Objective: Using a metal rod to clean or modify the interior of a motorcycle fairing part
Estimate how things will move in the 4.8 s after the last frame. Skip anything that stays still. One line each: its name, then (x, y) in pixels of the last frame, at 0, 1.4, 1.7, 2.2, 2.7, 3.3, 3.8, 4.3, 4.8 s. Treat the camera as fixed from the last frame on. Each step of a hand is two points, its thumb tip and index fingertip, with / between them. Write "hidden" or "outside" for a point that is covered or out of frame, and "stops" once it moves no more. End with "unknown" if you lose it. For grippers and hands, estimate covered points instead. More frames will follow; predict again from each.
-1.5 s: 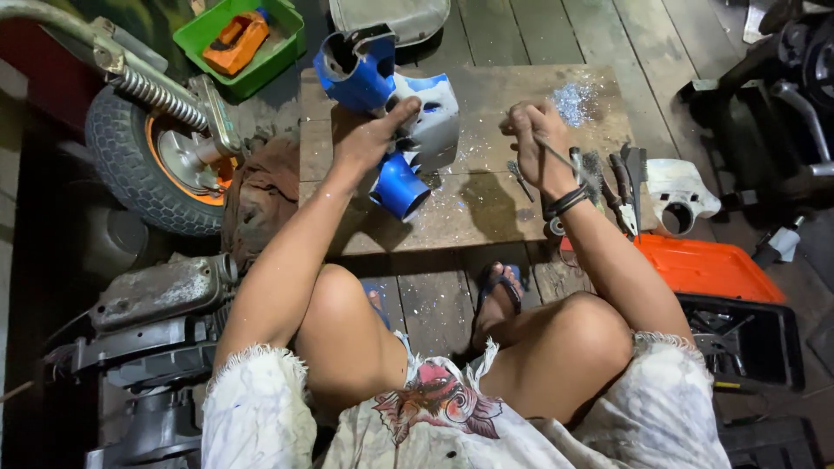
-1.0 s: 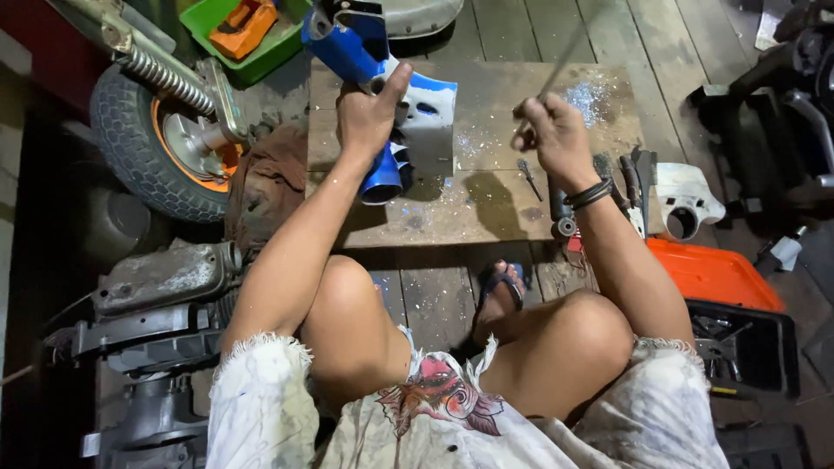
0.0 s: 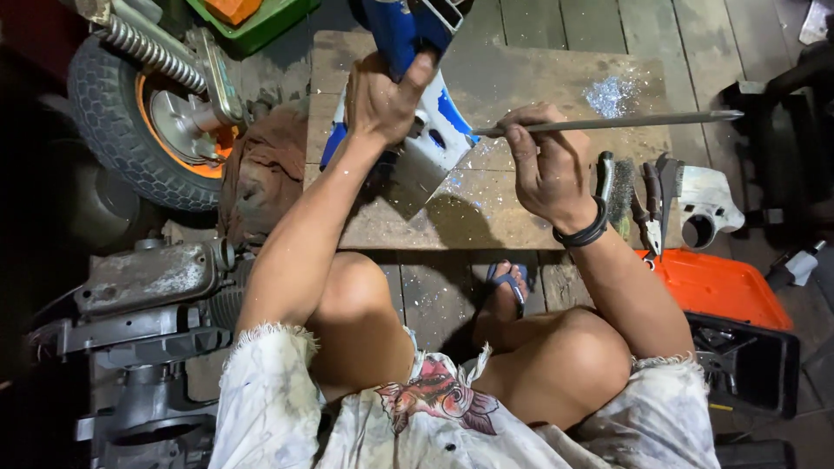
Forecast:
long thin metal rod: (609, 122) (619, 144) (601, 134) (612, 148) (603, 153) (591, 134) (592, 138) (586, 140) (589, 145)
left hand: (426, 59)/(396, 91) (443, 66)/(408, 94) (444, 67)/(412, 97) (441, 67)/(413, 95) (442, 64)/(409, 96) (440, 64)/(414, 96) stops

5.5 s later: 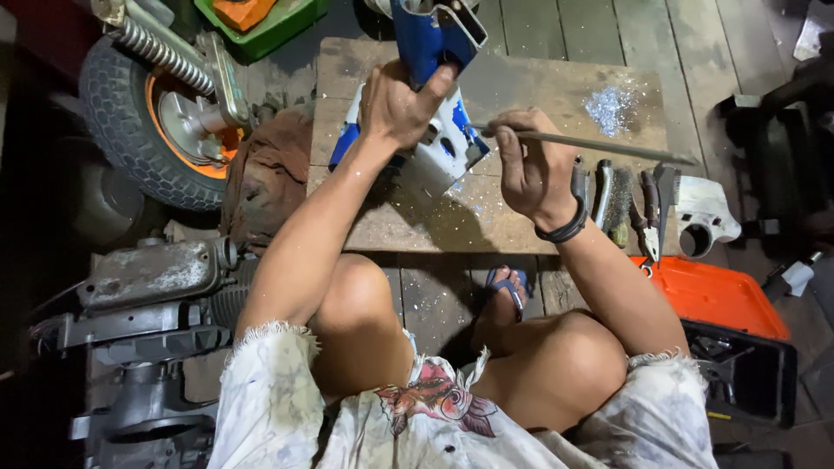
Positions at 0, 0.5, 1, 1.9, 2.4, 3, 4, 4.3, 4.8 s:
long thin metal rod: (582, 143) (583, 145) (576, 156) (575, 156) (582, 166) (579, 166) (571, 154) (579, 164) (571, 155)

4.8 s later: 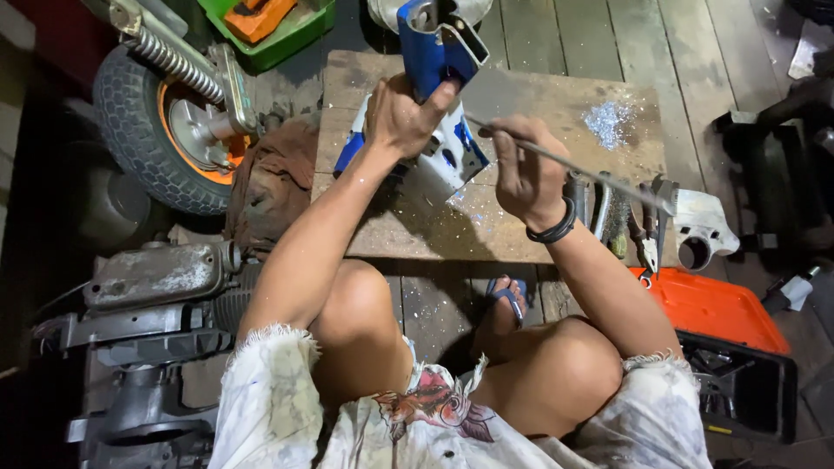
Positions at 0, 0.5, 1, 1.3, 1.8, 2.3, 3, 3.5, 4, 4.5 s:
blue and white scooter handlebar housing: (434, 121) (431, 121) (439, 123) (434, 120) (440, 126) (438, 120) (434, 128) (441, 138) (445, 141) (448, 142)
long thin metal rod: (569, 164) (552, 177) (590, 165) (578, 190) (570, 183) (553, 182) (541, 178) (542, 197) stops
left hand: (450, 85)/(428, 111) (446, 84)/(419, 111) (457, 84)/(427, 113) (449, 77)/(423, 106) (465, 84)/(425, 116) (459, 76)/(425, 105) (450, 89)/(423, 111) (471, 107)/(426, 126) (480, 116)/(433, 130) (484, 120)/(438, 127)
right hand: (502, 133)/(490, 126) (513, 137)/(510, 129) (589, 135)/(580, 110) (524, 173)/(512, 157) (513, 159)/(502, 156) (506, 152)/(493, 143) (498, 148)/(496, 139) (493, 170)/(481, 159) (492, 170)/(492, 172) (491, 168)/(493, 167)

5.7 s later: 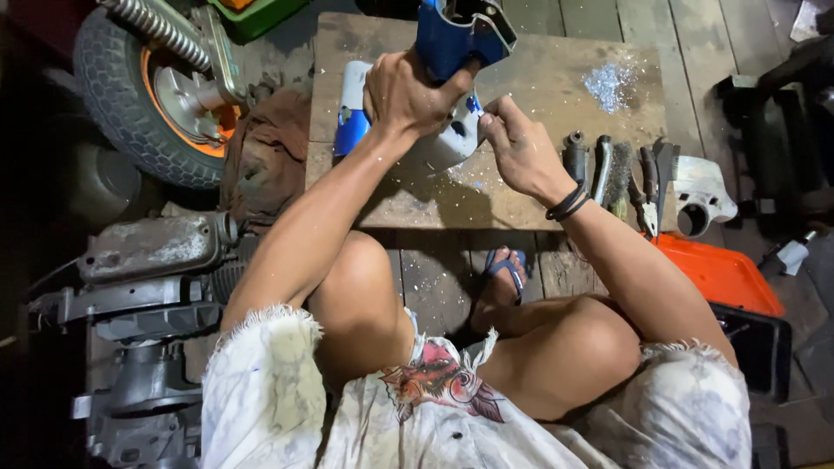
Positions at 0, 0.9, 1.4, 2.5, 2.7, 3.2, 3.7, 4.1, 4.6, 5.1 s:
long thin metal rod: (532, 159) (532, 151) (530, 151) (538, 143) (536, 142) (530, 142) (539, 155) (536, 148) (534, 142) (534, 138)
left hand: (474, 71)/(430, 89) (470, 69)/(427, 92) (469, 65)/(426, 83) (468, 64)/(422, 85) (471, 59)/(423, 88) (481, 65)/(431, 90) (467, 61)/(424, 87) (465, 66)/(421, 86) (460, 60)/(418, 83) (457, 55)/(418, 84)
right hand: (487, 118)/(487, 126) (477, 113)/(488, 118) (479, 116)/(482, 118) (475, 114)/(484, 113) (474, 111)/(489, 112) (476, 111)/(490, 118) (486, 112)/(489, 113) (480, 113)/(489, 110) (474, 108)/(487, 107) (467, 106)/(483, 104)

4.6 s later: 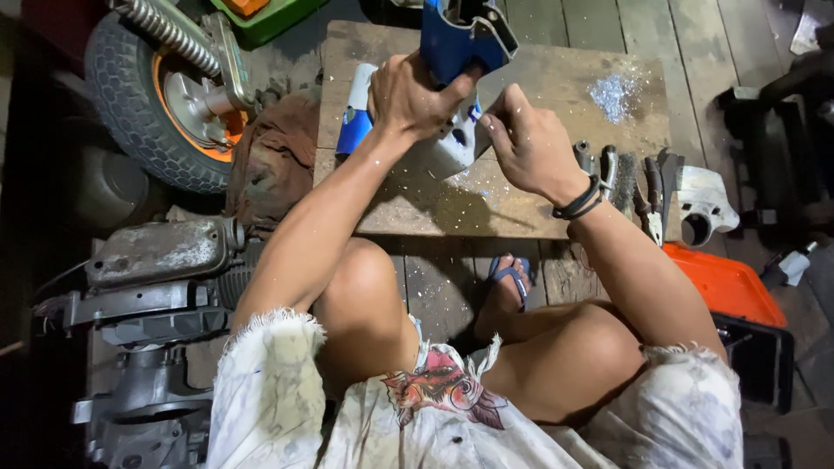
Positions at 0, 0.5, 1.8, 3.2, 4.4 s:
long thin metal rod: (545, 154) (545, 150) (542, 151) (553, 152) (534, 141)
right hand: (486, 119)/(499, 118) (479, 117)/(495, 115) (482, 114)/(498, 116) (493, 111)/(505, 115) (483, 95)/(502, 104)

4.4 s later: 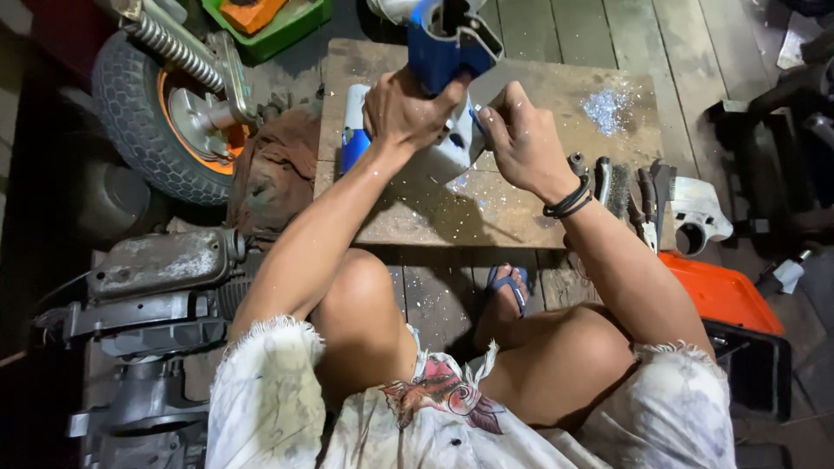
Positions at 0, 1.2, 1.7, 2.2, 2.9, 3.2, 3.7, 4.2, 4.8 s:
long thin metal rod: (532, 154) (533, 147) (545, 152) (600, 157) (567, 158) (555, 192) (606, 125) (602, 99) (607, 102)
left hand: (463, 82)/(434, 103) (466, 80)/(430, 99) (466, 84)/(437, 106) (433, 69)/(423, 87) (434, 68)/(410, 95) (440, 70)/(416, 94) (455, 77)/(425, 93) (454, 70)/(426, 94) (441, 65)/(415, 89)
right hand: (483, 110)/(500, 118) (484, 96)/(494, 102) (483, 142)/(482, 88) (517, 128)/(528, 120) (542, 145)/(543, 154) (574, 181)/(576, 194) (543, 132)/(533, 130) (520, 118)/(511, 123) (517, 112)/(511, 109)

